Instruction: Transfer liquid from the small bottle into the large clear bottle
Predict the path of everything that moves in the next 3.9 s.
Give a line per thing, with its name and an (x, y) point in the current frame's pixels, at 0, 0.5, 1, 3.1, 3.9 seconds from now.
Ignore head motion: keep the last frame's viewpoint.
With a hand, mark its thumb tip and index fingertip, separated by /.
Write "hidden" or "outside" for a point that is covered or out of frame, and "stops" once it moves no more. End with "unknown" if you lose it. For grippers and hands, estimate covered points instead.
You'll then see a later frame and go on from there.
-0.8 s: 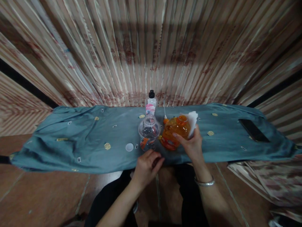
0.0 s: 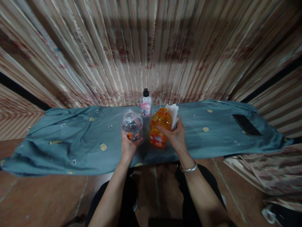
white tissue: (173, 113) (172, 119) (172, 119) (170, 126) (174, 124)
left hand: (142, 137)/(128, 126) (158, 144)/(145, 126) (164, 141)/(152, 128) (162, 139)/(152, 125) unknown
right hand: (157, 125)/(168, 118) (156, 133)/(166, 123) (174, 127)/(167, 119) (164, 137)/(172, 122) (156, 132)/(174, 118)

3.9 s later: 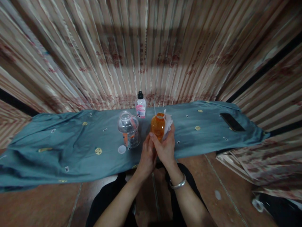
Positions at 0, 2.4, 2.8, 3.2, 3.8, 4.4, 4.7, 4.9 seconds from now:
white tissue: (168, 124) (171, 130) (169, 119) (163, 137) (167, 124) (169, 124) (166, 125) (166, 131)
right hand: (151, 133)/(167, 118) (169, 131)/(167, 126) (168, 123)/(164, 118) (162, 137)/(161, 133) (166, 126)/(161, 122) (169, 124)/(163, 121) (165, 121)/(159, 123) (167, 127)/(161, 128)

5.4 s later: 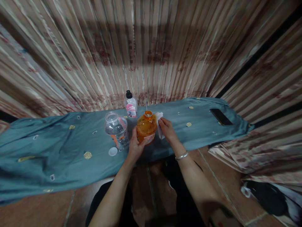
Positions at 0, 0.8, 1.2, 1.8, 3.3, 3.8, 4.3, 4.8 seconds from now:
white tissue: (160, 124) (162, 139) stops
orange pump with tube: (147, 108) (151, 109) (153, 109) (254, 75) (148, 110) stops

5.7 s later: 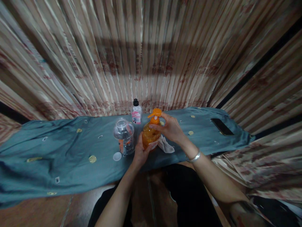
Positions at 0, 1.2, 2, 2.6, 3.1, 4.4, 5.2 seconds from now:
white tissue: (166, 146) (166, 146) (166, 146) (168, 122) (163, 139) hidden (145, 124)
left hand: (153, 142)/(145, 131) (153, 142)/(145, 131) (154, 143)/(145, 131) (152, 143)/(144, 131) (152, 143)/(145, 130) (166, 149)/(141, 129) (161, 150)/(142, 130)
right hand: (148, 124)/(151, 119) (149, 124)/(148, 121) (165, 129)/(163, 121) (170, 129)/(167, 123) (159, 125)/(158, 131) (159, 136)/(155, 137) (154, 124)/(150, 126)

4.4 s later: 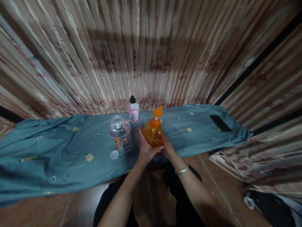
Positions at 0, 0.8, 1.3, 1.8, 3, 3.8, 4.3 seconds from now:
orange soap bottle: (153, 134) (150, 136) (151, 137) (146, 136) (145, 136) (148, 136) (150, 138)
white tissue: hidden (142, 122) (160, 142) (153, 123) (154, 163) (160, 128) (161, 140)
orange pump with tube: (156, 120) (153, 120) (153, 120) (143, 119) (142, 114) (149, 118) (152, 121)
left hand: (164, 147)/(138, 127) (158, 148)/(140, 127) (153, 148)/(143, 135) (152, 145)/(142, 133) (153, 142)/(143, 134) (155, 144)/(145, 134) (156, 145)/(146, 134)
right hand: (156, 133)/(152, 135) (151, 121)/(147, 123) (156, 128)/(153, 133) (153, 121)/(147, 122) (151, 143)/(143, 148) (158, 130)/(155, 128) (153, 128)/(152, 133)

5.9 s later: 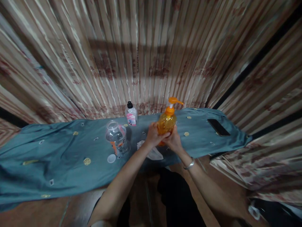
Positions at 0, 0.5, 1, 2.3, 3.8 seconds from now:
orange soap bottle: (166, 125) (169, 110) (170, 110) (176, 113) (173, 113)
orange pump with tube: (171, 108) (172, 96) (172, 98) (182, 99) (182, 99)
left hand: (170, 134)/(164, 126) (165, 116)/(165, 106) (167, 118)/(164, 108) (151, 148)/(148, 134) (144, 155)/(144, 144)
right hand: (159, 136)/(168, 123) (162, 117)/(173, 110) (165, 119)/(173, 112) (167, 123)/(182, 117) (144, 132)/(146, 123)

